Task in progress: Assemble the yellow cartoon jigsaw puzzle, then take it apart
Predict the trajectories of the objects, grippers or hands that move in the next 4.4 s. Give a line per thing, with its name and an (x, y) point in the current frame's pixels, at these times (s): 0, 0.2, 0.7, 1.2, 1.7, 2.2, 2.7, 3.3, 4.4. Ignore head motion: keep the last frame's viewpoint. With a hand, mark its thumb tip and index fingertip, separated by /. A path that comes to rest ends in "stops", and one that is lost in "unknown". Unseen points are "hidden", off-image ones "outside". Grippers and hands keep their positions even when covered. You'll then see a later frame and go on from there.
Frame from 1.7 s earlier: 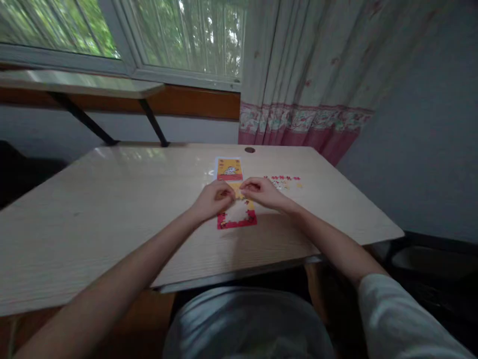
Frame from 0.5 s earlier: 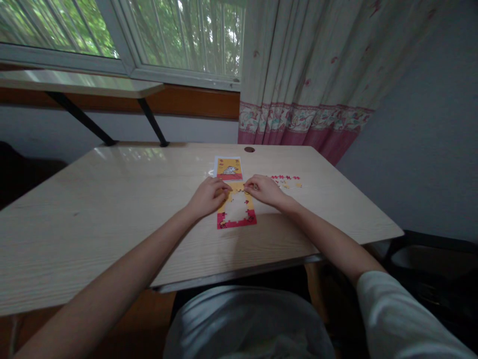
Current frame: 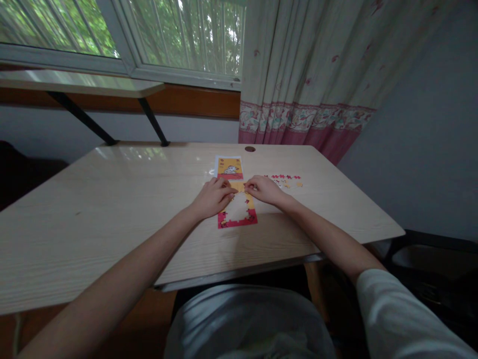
left hand: (233, 195)/(237, 192) (234, 196)/(237, 192) (235, 195)/(238, 192) (235, 196)/(238, 192) (235, 196)/(238, 192) (236, 196)/(238, 192) (233, 193)/(235, 192) (234, 191)/(235, 191) (232, 185)/(233, 189)

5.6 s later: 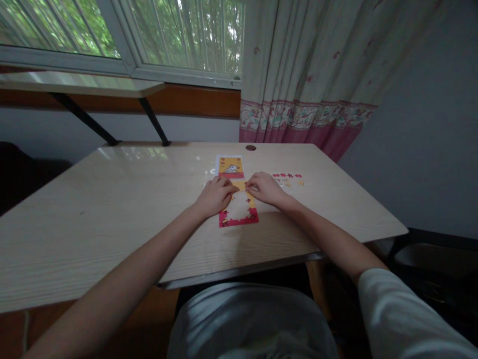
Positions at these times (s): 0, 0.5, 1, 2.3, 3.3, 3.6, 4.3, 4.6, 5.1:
left hand: (232, 193)/(239, 191) (234, 194)/(240, 191) (234, 194)/(242, 190) (235, 194)/(242, 190) (225, 202)/(227, 189) (225, 208)/(227, 189) (224, 207)/(227, 188) (223, 204)/(226, 189) (222, 199)/(223, 190)
right hand: (248, 188)/(247, 189) (249, 191)/(248, 193) (249, 192)/(247, 188) (249, 192)/(246, 190) (248, 199)/(247, 188) (248, 202)/(247, 188) (254, 192)/(251, 186) (293, 176)/(292, 178) (304, 187)/(303, 185)

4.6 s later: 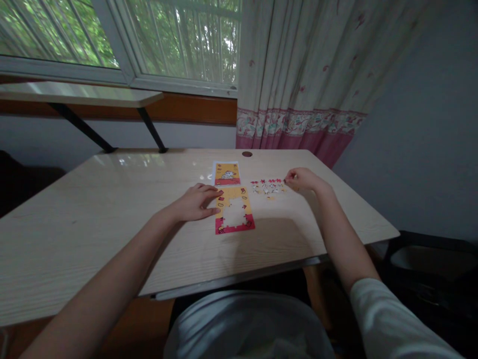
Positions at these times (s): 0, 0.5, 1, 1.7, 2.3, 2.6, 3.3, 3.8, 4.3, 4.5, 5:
yellow puzzle piece: (295, 186) (296, 188) (295, 188) (272, 195) (241, 197) (235, 197) (234, 196) (237, 193) (234, 199) stops
left hand: (219, 210)/(222, 195) (218, 205)/(219, 196) (218, 205)/(219, 197) (219, 204)/(221, 197) (230, 202)/(231, 201) (234, 199)/(233, 201) (230, 196)/(228, 200) (221, 193)/(223, 195) (219, 201)/(228, 200) (220, 202)/(229, 202) (222, 204)/(228, 203)
right hand: (289, 181)/(287, 183) (299, 192)/(299, 190) (296, 193)/(298, 191) (273, 201)/(270, 198) (240, 196)/(242, 192) (235, 198)/(240, 193) (239, 196)/(237, 195) (242, 191)/(241, 192) (239, 199)/(238, 199) stops

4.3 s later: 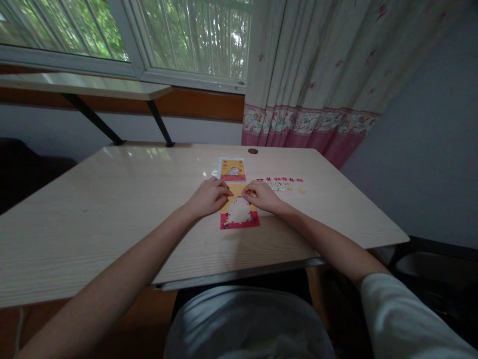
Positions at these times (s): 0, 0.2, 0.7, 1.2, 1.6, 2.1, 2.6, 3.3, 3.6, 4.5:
yellow puzzle piece: (302, 189) (302, 189) (302, 189) (302, 189) (302, 189) (302, 191) (302, 191) (277, 181) (258, 186) (241, 189)
left hand: (224, 196)/(233, 196) (226, 197)/(234, 198) (227, 200)/(233, 199) (230, 199)/(233, 199) (227, 199)/(234, 197) (227, 199)/(234, 199) (228, 200)/(235, 198) (228, 199)/(234, 199) (230, 198)/(235, 197) (239, 195)/(239, 191)
right hand: (244, 195)/(243, 196) (244, 195)/(243, 196) (243, 196)/(242, 196) (244, 197)/(242, 198) (258, 184)/(256, 185) (297, 186)/(296, 188) (301, 194)/(307, 194) (277, 182)/(273, 179) (259, 189)/(257, 186) (246, 193)/(244, 189)

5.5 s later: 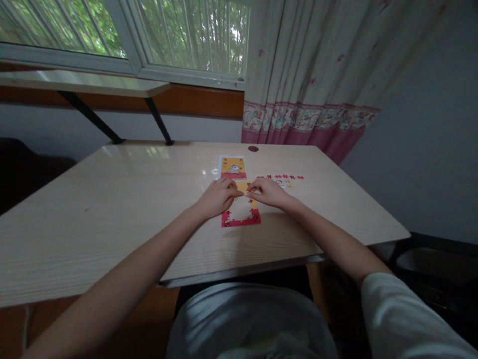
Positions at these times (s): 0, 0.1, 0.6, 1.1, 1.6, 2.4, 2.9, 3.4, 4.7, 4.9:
left hand: (233, 196)/(243, 195) (235, 196)/(244, 195) (233, 196)/(244, 195) (232, 195)/(240, 194) (233, 196)/(241, 195) (233, 198)/(239, 197) (231, 197)/(241, 197) (228, 195)/(237, 193) (222, 194)/(230, 195) (222, 194)/(229, 195)
right hand: (248, 195)/(248, 192) (248, 195)/(247, 191) (249, 194)/(246, 193) (249, 194)/(245, 193) (250, 194)/(247, 195) (250, 194)/(247, 195) (246, 194)/(247, 196) (249, 186)/(248, 188) (290, 174)/(289, 175) (295, 177)/(294, 179)

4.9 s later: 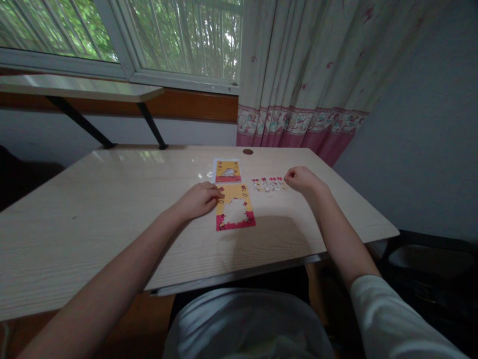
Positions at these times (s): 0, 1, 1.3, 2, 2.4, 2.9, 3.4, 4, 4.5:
white and yellow cartoon puzzle piece: (276, 183) (275, 183) (270, 181) (236, 194) (234, 190) (235, 198) stops
left hand: (216, 198)/(224, 199) (217, 198)/(224, 198) (218, 198)/(225, 198) (231, 194)/(232, 196) (229, 191)/(230, 193) (221, 194)/(227, 195) (220, 202)/(231, 202) (227, 203)/(230, 203) (225, 204)/(232, 205)
right hand: (289, 179)/(288, 181) (275, 185)/(274, 182) (269, 184)/(269, 182) (239, 190)/(237, 186) (236, 195)/(237, 189) (237, 199)/(237, 196) (235, 203)/(236, 199) stops

